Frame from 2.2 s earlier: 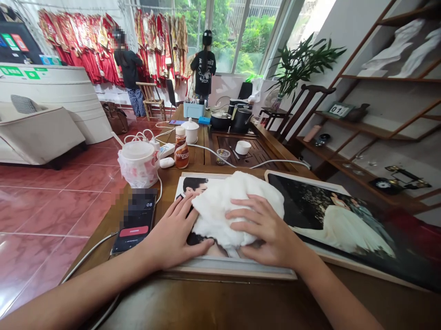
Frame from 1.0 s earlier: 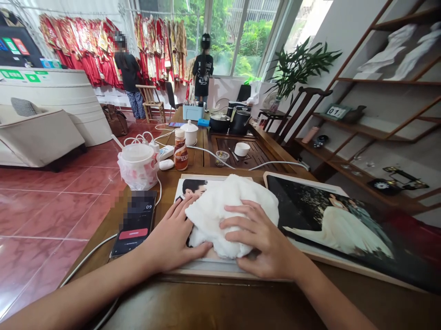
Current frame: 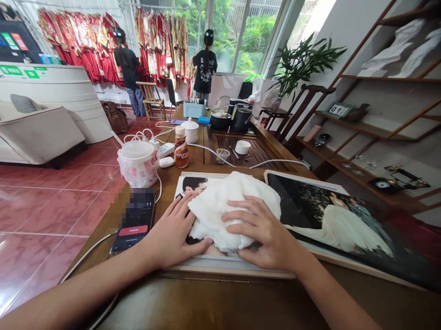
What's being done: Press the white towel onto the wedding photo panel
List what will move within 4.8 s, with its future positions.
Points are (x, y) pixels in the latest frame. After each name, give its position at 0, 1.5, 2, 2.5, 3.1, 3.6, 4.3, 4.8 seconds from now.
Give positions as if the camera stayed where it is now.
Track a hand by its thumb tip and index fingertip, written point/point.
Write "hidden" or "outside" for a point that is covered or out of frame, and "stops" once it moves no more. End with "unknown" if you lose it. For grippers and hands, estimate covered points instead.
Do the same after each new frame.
white towel: (234, 210) (242, 204) (241, 205) (235, 211) (234, 210) (237, 205) (232, 213) (232, 212)

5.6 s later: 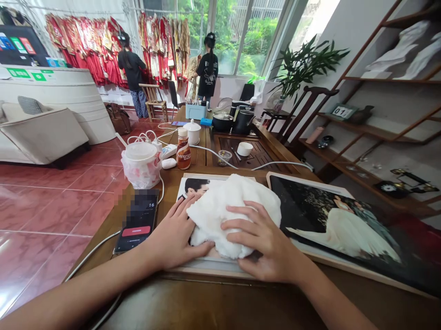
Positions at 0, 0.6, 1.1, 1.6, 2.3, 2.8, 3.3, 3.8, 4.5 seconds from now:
white towel: (234, 214) (241, 205) (242, 205) (238, 211) (242, 206) (242, 205) (235, 213) (239, 209) (235, 212)
right hand: (241, 249)/(230, 239) (242, 240)/(234, 232) (242, 241)/(235, 233) (242, 246)/(232, 237) (243, 242)/(235, 233) (243, 242)/(234, 233) (242, 248)/(232, 239) (244, 241)/(236, 232) (243, 245)/(234, 235)

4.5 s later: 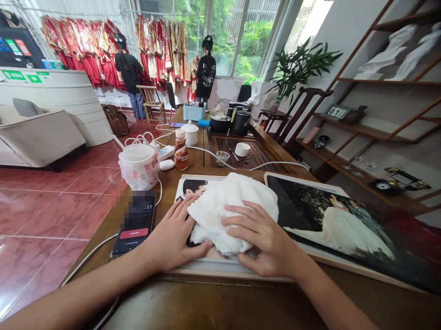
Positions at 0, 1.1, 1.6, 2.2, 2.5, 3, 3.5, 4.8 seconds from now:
white towel: (232, 212) (239, 205) (235, 209) (232, 209) (230, 215) (234, 207) (236, 207) (235, 211)

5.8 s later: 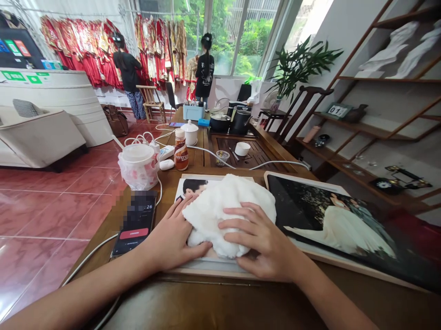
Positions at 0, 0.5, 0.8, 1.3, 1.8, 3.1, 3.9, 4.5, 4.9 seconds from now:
white towel: (229, 214) (230, 213) (240, 204) (241, 205) (239, 206) (232, 213) (238, 203) (231, 210) (236, 208)
right hand: (238, 248)/(226, 240) (237, 248)/(226, 238) (240, 237)/(232, 228) (240, 239)/(232, 230) (240, 240)/(232, 232) (234, 247)/(225, 238) (238, 235)/(231, 227) (235, 244)/(226, 235) (236, 240)/(230, 232)

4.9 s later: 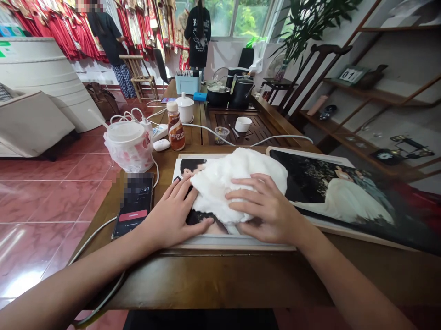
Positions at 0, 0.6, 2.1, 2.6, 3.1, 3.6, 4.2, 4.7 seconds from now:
white towel: (238, 185) (240, 182) (237, 188) (233, 190) (234, 189) (236, 185) (245, 178) (245, 179)

